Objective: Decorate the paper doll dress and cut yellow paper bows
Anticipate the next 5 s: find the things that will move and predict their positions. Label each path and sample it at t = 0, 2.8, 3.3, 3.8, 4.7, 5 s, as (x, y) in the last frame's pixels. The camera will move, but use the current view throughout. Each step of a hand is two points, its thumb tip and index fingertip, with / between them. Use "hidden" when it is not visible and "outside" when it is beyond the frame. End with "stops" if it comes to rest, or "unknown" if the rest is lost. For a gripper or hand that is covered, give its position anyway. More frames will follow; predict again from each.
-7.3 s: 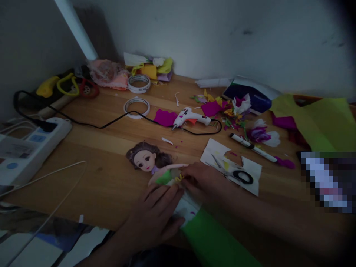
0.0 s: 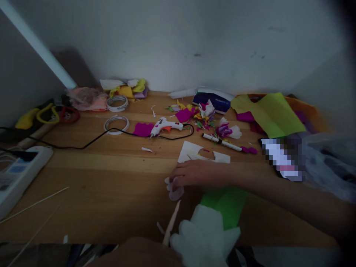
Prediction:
doll in green and white paper dress: hidden (169, 182) (169, 175) (161, 171) stops
white paper cutout with pink dots: (175, 188) (224, 153) (213, 169) (202, 189) (188, 212) (178, 211)
right hand: (183, 185)/(173, 192) (227, 158)/(220, 147) (218, 179)/(206, 161) (210, 209)/(192, 177) (189, 201)/(190, 205) (180, 208)/(183, 213)

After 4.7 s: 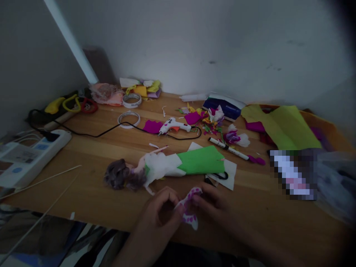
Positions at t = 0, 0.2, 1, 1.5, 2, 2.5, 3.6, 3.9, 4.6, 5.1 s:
white paper cutout with pink dots: (189, 208) (179, 205) (98, 170) (106, 175) (98, 226) (122, 144) (138, 213) (134, 210) (149, 218) (150, 215)
white hot glue gun: (172, 125) (172, 125) (171, 117) (175, 115) (184, 122) (191, 124) (179, 127) (179, 129) (175, 143) (175, 143)
magenta paper scrap: (153, 127) (153, 127) (153, 127) (154, 108) (160, 127) (149, 126) stops
left hand: (183, 203)/(178, 214) (184, 211)/(181, 201) (96, 172)/(99, 171) (106, 182)/(105, 179) (105, 205)/(115, 203) (119, 144)/(127, 140) (120, 210)/(136, 209) (122, 207)/(132, 209) (131, 218)/(144, 213) (133, 213)/(144, 214)
right hand: (191, 197)/(191, 202) (182, 201)/(184, 208) (176, 121)/(180, 123) (183, 123)/(195, 128) (186, 133)/(197, 135) (191, 137)/(187, 134) (184, 138)/(183, 137) (182, 140)/(183, 141) (181, 149)/(182, 147) (181, 150)/(185, 148)

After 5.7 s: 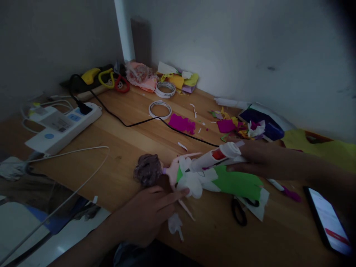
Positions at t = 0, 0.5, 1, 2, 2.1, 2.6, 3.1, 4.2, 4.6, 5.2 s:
white hot glue gun: (217, 156) (215, 156) (213, 145) (217, 157) (216, 154) (216, 146) hidden (230, 159) (222, 164) (227, 171)
right hand: (227, 169)/(224, 164) (226, 168)/(223, 164) (221, 159)/(219, 157) (227, 167)/(225, 163) (227, 166)/(230, 163) (226, 159)/(219, 153) unknown

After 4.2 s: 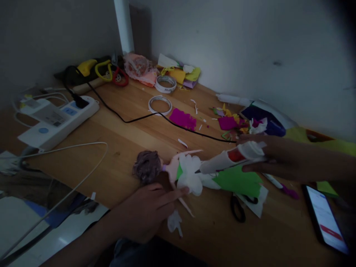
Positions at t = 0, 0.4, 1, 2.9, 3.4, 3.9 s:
white hot glue gun: (233, 157) (224, 162) (228, 170) (233, 150) (212, 155) (211, 155)
left hand: (155, 216)/(174, 213) (154, 216)/(172, 213) (154, 217)/(171, 215) (163, 213)/(169, 211) (164, 209)/(172, 207) (160, 209)/(170, 209)
right hand: (243, 166)/(240, 163) (237, 171)/(230, 170) (245, 176)/(237, 174) (247, 162)/(256, 161) (225, 164)/(226, 160) (224, 162)/(226, 160)

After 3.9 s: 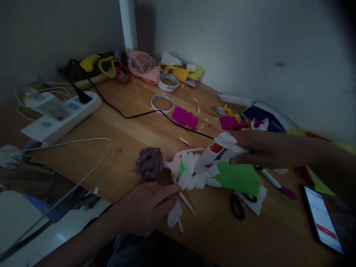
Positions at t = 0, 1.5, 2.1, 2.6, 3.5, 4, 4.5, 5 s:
white paper cutout with pink dots: (175, 215) (175, 216) (174, 218) (178, 201) (207, 197) (203, 195) (213, 197) (193, 176)
white hot glue gun: (216, 151) (203, 153) (238, 136) (210, 110) (210, 113) stops
left hand: (162, 205)/(172, 205) (161, 208)/(172, 207) (159, 210)/(173, 209) (176, 204)/(172, 202) (199, 204)/(197, 204) (193, 205)/(193, 212) (203, 208)/(202, 222) (192, 182)/(190, 200)
right hand: (227, 160)/(228, 158) (217, 163)/(222, 159) (250, 151)/(261, 150) (213, 117)/(213, 119) (209, 177)/(212, 178) (209, 179)/(208, 176) (216, 171)/(217, 174) (190, 155)/(188, 157)

